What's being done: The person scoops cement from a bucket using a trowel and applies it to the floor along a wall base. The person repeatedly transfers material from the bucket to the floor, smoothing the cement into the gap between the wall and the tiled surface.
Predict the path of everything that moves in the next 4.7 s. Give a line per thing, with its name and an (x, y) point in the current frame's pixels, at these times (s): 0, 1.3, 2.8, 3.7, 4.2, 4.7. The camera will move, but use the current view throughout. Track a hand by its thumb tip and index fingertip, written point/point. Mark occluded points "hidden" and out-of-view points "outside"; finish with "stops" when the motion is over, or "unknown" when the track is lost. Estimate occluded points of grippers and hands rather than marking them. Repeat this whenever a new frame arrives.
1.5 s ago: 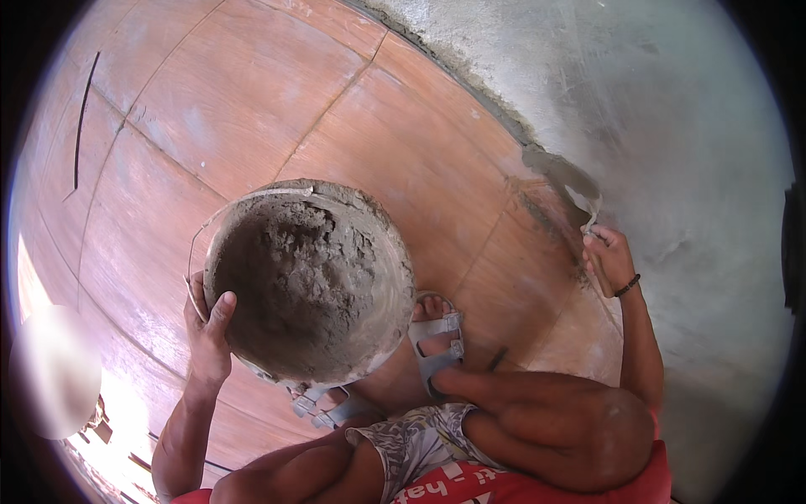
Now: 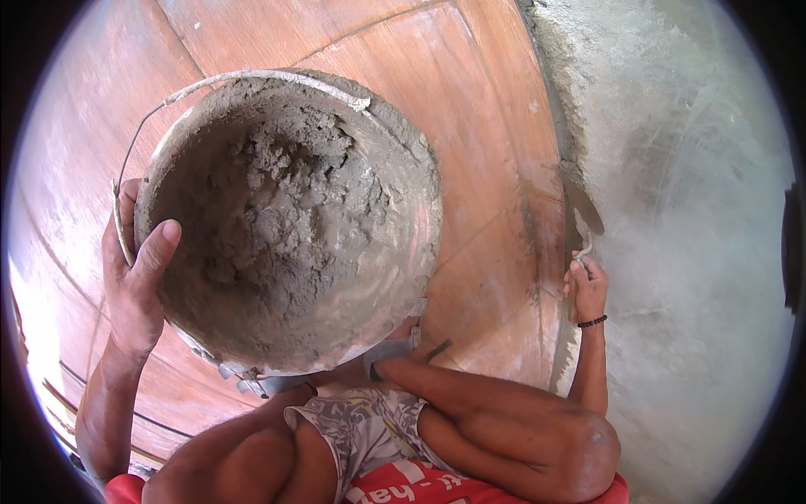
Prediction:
metal trowel with wooden handle: (582, 227) (587, 240) (598, 232) (592, 241) (590, 265) (621, 229)
left hand: (171, 223)/(168, 178) (167, 222)/(150, 177) (166, 218)/(135, 177) stops
right hand: (573, 263)/(571, 254) (582, 283)/(578, 281) (603, 269)/(608, 276) (589, 279)/(590, 293) (589, 305)/(589, 308) (605, 274)/(600, 280)

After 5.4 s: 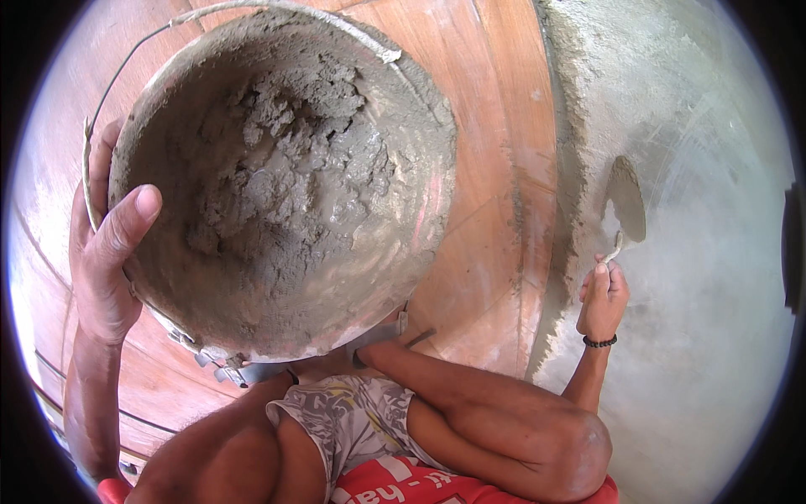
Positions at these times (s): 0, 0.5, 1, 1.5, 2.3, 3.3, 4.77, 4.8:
cement-coated bucket with wire handle: (282, 185) (253, 200) (287, 218) (283, 219) (295, 214) (290, 194) (293, 210) (294, 212)
metal trowel with wooden handle: (623, 217) (497, 238) (455, 199) (409, 206) (422, 242) (562, 182) (497, 217) (495, 210)
left hand: (148, 182)/(145, 119) (156, 190)/(198, 100) (237, 201)/(244, 110) (221, 193)/(232, 106) (188, 175)/(217, 108) (140, 174)/(167, 115) (246, 187)/(248, 106) (257, 191)/(255, 108)
right hand: (598, 266)/(592, 264) (565, 291)/(566, 261) (549, 241)/(539, 198) (487, 253)/(488, 219) (469, 265)/(470, 244) (548, 227)/(542, 218) (578, 273)/(570, 228) (582, 266)/(572, 221)

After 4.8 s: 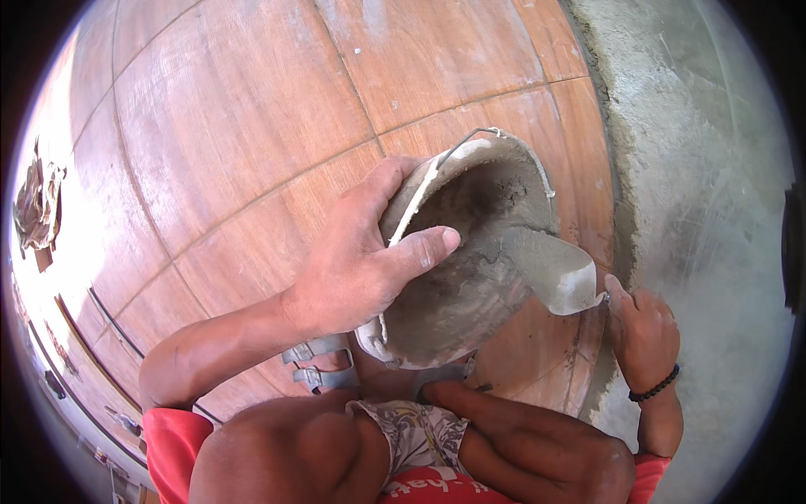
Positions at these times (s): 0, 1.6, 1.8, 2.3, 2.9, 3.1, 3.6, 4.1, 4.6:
cement-coated bucket with wire handle: (462, 249) (436, 243) (440, 245) (435, 244) (430, 241) stops
metal trowel with wooden handle: (560, 273) (551, 272) (583, 253) (617, 241) (643, 264) (613, 249) (639, 233) (606, 245) (635, 247)
left hand: (451, 233)/(436, 182) (347, 201)/(348, 170) (354, 205)/(353, 171) (351, 206)/(345, 169) (347, 207)/(337, 169) (354, 206)/(347, 168) (361, 207)/(351, 165) (355, 205)/(345, 165) (363, 204)/(351, 166)
right hand: (622, 316)/(615, 281) (543, 313)/(552, 296) (560, 291)/(568, 281) (605, 278)/(599, 269) (618, 301)/(621, 291) (600, 294)/(607, 281) (631, 276)/(625, 267) (590, 279)/(597, 268) (617, 286)/(618, 278)

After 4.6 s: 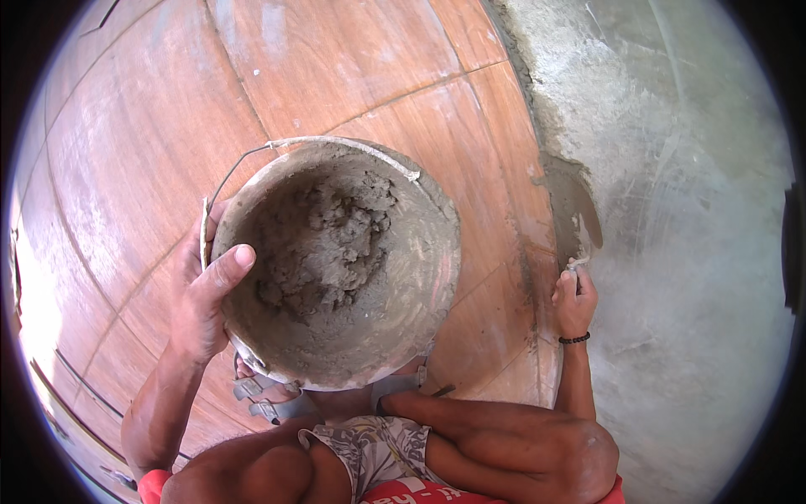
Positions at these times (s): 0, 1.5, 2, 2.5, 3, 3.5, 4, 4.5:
metal trowel with wooden handle: (581, 229) (595, 219) (554, 164) (569, 184) (602, 209) (572, 207) (579, 213) (575, 241)
right hand: (565, 273)/(566, 263) (568, 263)/(575, 251) (547, 204)/(540, 200) (553, 242)/(552, 233) (580, 256)/(578, 246) (563, 252)/(560, 246) (565, 266)/(561, 254) (571, 286)/(565, 280)

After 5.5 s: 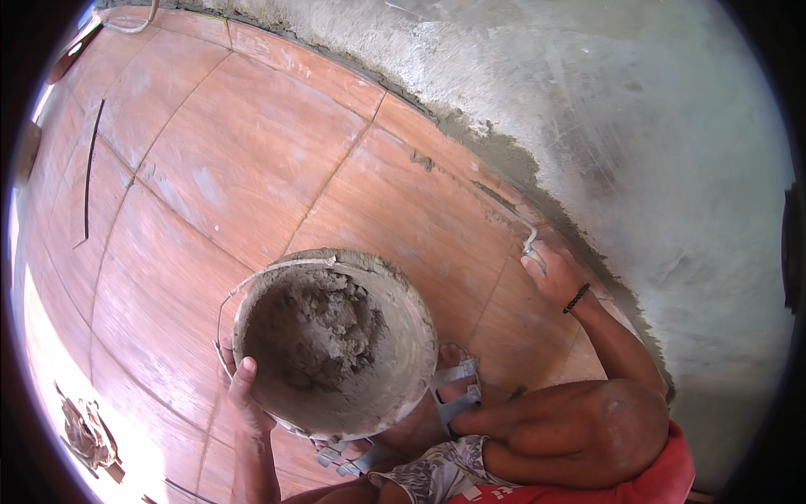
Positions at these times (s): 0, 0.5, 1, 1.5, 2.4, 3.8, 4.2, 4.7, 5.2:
cement-coated bucket with wire handle: (335, 344) (333, 344) (330, 344) (331, 344) (331, 343) (319, 344) (310, 349) (307, 353) (329, 349)
metal trowel with wooden handle: (510, 213) (551, 178) (511, 160) (446, 211) (458, 135) (473, 172) (518, 137) (506, 228) (411, 323)
left hand: (248, 362)/(249, 330) (248, 360)/(247, 331) (247, 363)/(248, 331) (248, 362)/(249, 330) (251, 359)/(254, 327) (256, 357)/(255, 323) (254, 358)/(255, 320) (260, 350)/(260, 312) (295, 324)/(297, 298)
right hand: (532, 257)/(536, 241) (554, 240)/(554, 225) (515, 212)/(519, 203) (465, 258)/(467, 243) (465, 186)/(465, 179) (483, 218)/(484, 209) (528, 199)/(524, 183) (542, 296)/(533, 269) (487, 302)/(453, 285)

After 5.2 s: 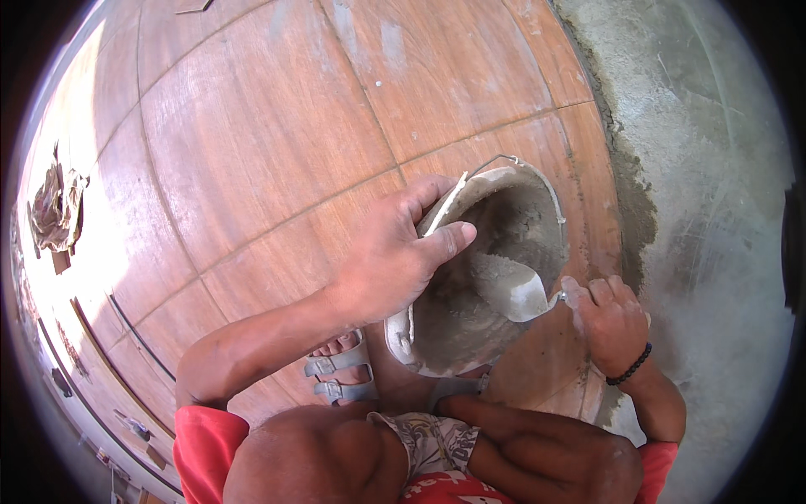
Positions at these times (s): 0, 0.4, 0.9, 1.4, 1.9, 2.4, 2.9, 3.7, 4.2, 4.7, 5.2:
cement-coated bucket with wire handle: (480, 270) (469, 266) (470, 265) (455, 263) (453, 261) (453, 257) (453, 256) (450, 255) stops
metal trowel with wooden handle: (514, 290) (487, 306) (468, 331) (526, 277) (602, 182) (640, 203) (611, 173) (613, 153) (611, 174) (634, 174) (652, 177)
left hand: (470, 227)/(470, 203) (445, 218)/(450, 193) (433, 218)/(437, 193) (386, 218)/(389, 192) (380, 224)/(378, 193) (384, 226)/(380, 195) (383, 226)/(381, 193) (387, 222)/(387, 191) (392, 225)/(391, 194) stops
right hand: (584, 310)/(573, 280) (553, 325)/(538, 296) (542, 339)/(525, 315) (551, 321)/(555, 297) (586, 223)/(583, 219) (615, 253)/(618, 242) (592, 209)/(595, 201) (607, 189)/(603, 186) (598, 216)/(599, 209) (605, 220)/(606, 212) (635, 224)/(632, 216)

